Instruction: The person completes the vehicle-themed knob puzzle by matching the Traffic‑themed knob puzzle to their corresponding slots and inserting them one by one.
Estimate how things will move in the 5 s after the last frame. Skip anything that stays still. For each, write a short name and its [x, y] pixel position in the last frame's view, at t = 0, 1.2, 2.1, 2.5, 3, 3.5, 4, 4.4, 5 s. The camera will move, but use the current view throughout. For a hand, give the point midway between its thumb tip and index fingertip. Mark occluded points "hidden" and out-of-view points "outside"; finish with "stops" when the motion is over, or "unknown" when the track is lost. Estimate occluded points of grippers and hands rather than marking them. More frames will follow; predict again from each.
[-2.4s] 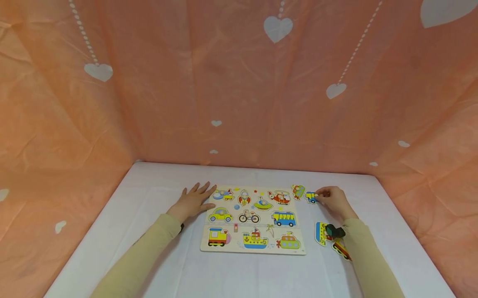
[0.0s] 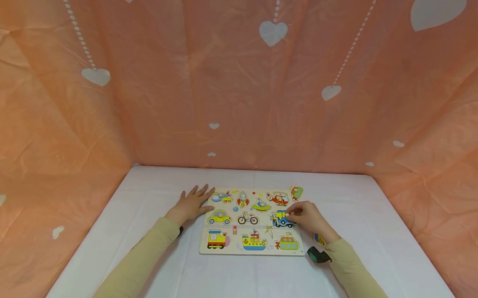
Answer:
right hand: [283, 216] [278, 219] [279, 220] [279, 220] [285, 215] [305, 209] [325, 214] [334, 228] [340, 246]

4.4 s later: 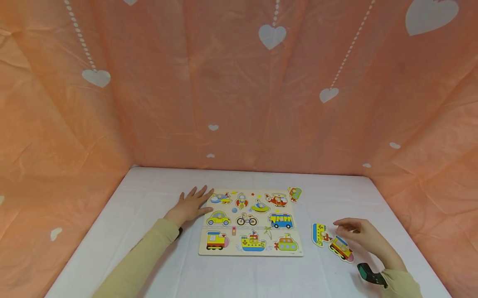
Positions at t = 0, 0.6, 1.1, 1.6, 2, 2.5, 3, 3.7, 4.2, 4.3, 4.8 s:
yellow and red train puzzle piece: [341, 248] [341, 248] [341, 249] [341, 248] [339, 238] [315, 224] [289, 221] [271, 225] [258, 229] [255, 229] [241, 233]
right hand: [332, 229] [339, 246] [340, 250] [340, 250] [336, 239] [313, 225] [288, 223] [269, 226] [256, 229] [253, 230] [238, 233]

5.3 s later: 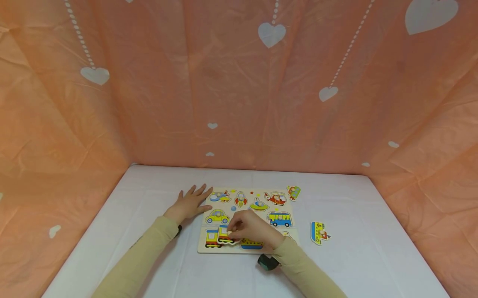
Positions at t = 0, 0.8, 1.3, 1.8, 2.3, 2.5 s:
yellow and red train puzzle piece: [228, 235] [216, 239] stops
right hand: [225, 235] [214, 238] stops

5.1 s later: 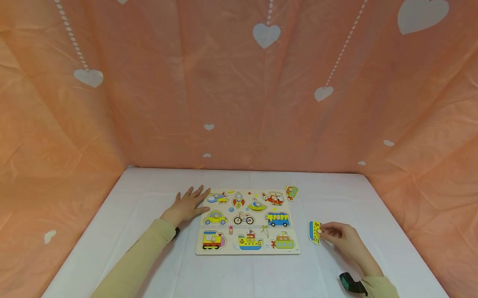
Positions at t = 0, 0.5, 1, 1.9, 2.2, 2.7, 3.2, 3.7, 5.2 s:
yellow and blue ship puzzle piece: [317, 232] [317, 232] [317, 232] [316, 231] [315, 231] [314, 229] [306, 225] [294, 225] [261, 235]
right hand: [317, 232] [317, 234] [316, 233] [313, 230] [313, 230] [312, 228] [303, 223] [291, 224] [258, 233]

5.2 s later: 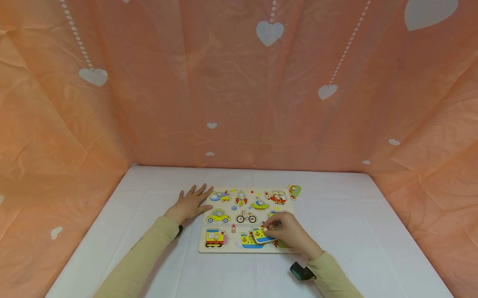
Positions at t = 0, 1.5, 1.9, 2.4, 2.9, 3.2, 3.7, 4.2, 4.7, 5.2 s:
yellow and blue ship puzzle piece: [264, 234] [252, 239] stops
right hand: [261, 232] [248, 239] [248, 239] [260, 228] [280, 211] [288, 203] [293, 194] [294, 192] [292, 191] [291, 189]

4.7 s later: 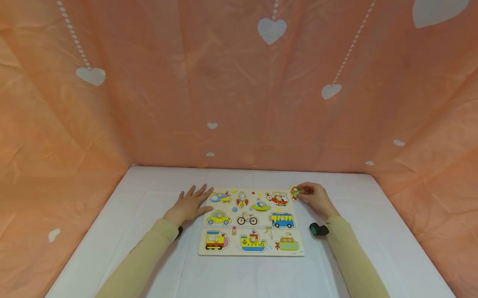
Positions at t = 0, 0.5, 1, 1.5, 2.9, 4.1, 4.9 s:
green submarine puzzle piece: [296, 193] [296, 193] [297, 192] [301, 195] [308, 210] [295, 234] [288, 243]
right hand: [294, 193] [292, 190] [294, 191] [299, 193] [307, 207] [294, 231] [286, 241]

